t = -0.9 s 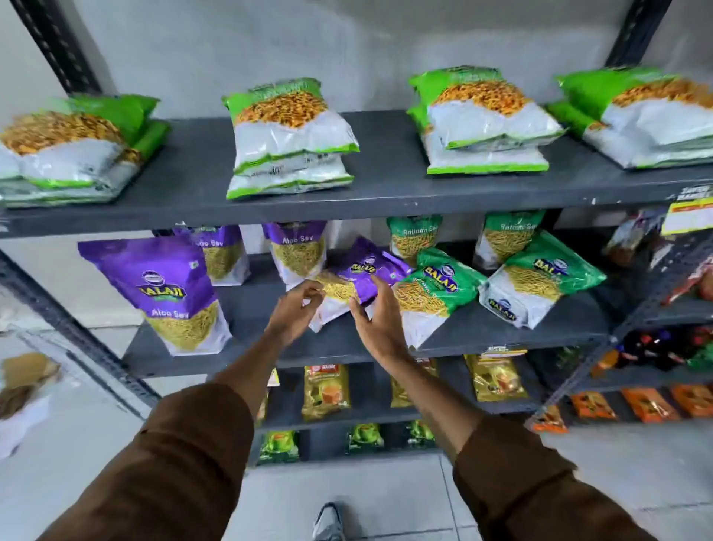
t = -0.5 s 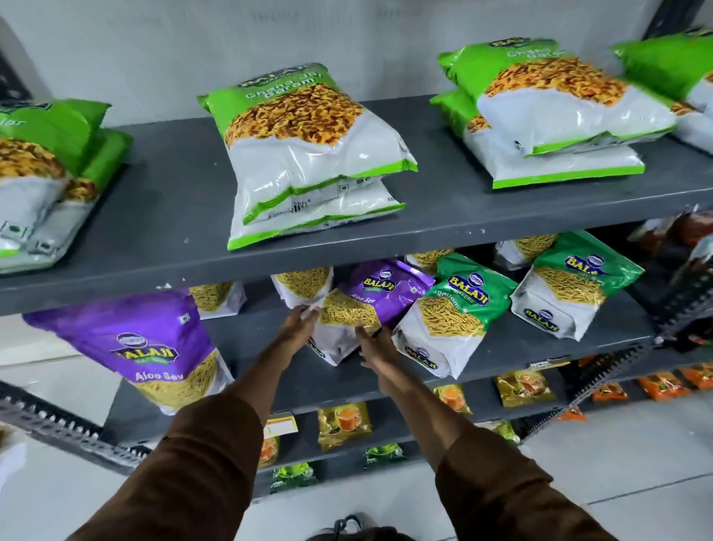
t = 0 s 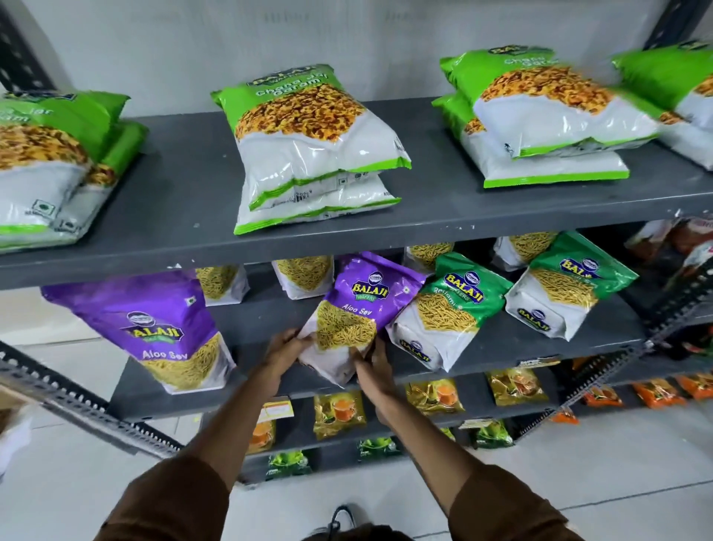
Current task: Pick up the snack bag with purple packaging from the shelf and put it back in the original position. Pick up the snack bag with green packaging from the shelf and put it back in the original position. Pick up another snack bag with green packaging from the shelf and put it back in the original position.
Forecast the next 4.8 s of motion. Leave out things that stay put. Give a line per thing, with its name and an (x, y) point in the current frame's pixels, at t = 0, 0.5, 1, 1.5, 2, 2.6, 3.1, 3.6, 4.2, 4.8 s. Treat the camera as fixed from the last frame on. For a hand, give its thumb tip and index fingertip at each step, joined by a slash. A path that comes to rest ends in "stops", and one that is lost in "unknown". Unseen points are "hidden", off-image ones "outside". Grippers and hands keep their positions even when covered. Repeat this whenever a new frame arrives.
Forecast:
purple Aloo Sev snack bag: (352, 313) (336, 359) (318, 319) (303, 314) stops
green Ratlami Sev snack bag: (448, 309) (448, 309) (448, 309) (448, 309) (445, 310) (474, 367) (480, 359) (448, 300) (455, 292) (455, 292)
green Ratlami Sev snack bag: (566, 284) (566, 284) (566, 284) (566, 284) (566, 284) (566, 284) (566, 284) (566, 284) (576, 286) (590, 321)
left hand: (314, 341)/(313, 338) (319, 439)/(303, 400) (311, 374)/(285, 346) (303, 356)/(266, 338) (412, 301)/(402, 305) (451, 435)/(439, 416) (467, 425)/(454, 392) (437, 330)/(419, 310) (553, 288)/(544, 280) (600, 377)/(592, 361)
right hand: (351, 353)/(365, 334) (372, 412)/(380, 368) (349, 356)/(353, 324) (330, 344)/(345, 310) (448, 326)/(459, 331) (511, 437)/(512, 393) (514, 417)/(519, 375) (470, 324)/(476, 299) (575, 291)/(597, 293) (637, 366)/(624, 345)

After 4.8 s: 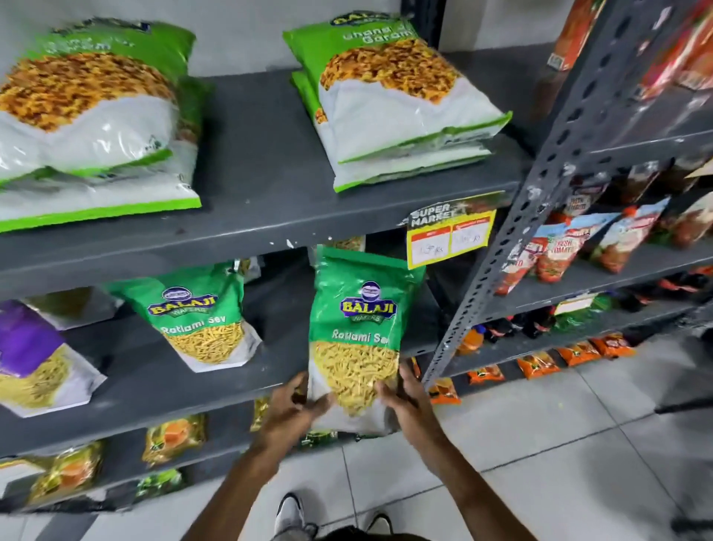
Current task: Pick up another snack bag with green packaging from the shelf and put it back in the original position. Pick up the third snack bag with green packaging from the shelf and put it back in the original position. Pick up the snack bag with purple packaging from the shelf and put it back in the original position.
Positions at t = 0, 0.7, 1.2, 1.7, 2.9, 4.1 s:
green Ratlami Sev snack bag: (195, 319) (195, 319) (195, 319) (195, 319) (197, 318) (172, 327)
green Ratlami Sev snack bag: (359, 338) (355, 327) (356, 291) (354, 290) (369, 285) (369, 285)
left hand: (334, 408)/(329, 391) (351, 393)/(328, 358) (355, 333)/(331, 312) (346, 331)/(329, 321) (191, 346)/(164, 330) outside
right hand: (377, 392)/(379, 365) (388, 368)/(391, 335) (379, 320)/(388, 296) (375, 324)/(385, 306) (219, 344)/(234, 328) (10, 397)/(48, 354)

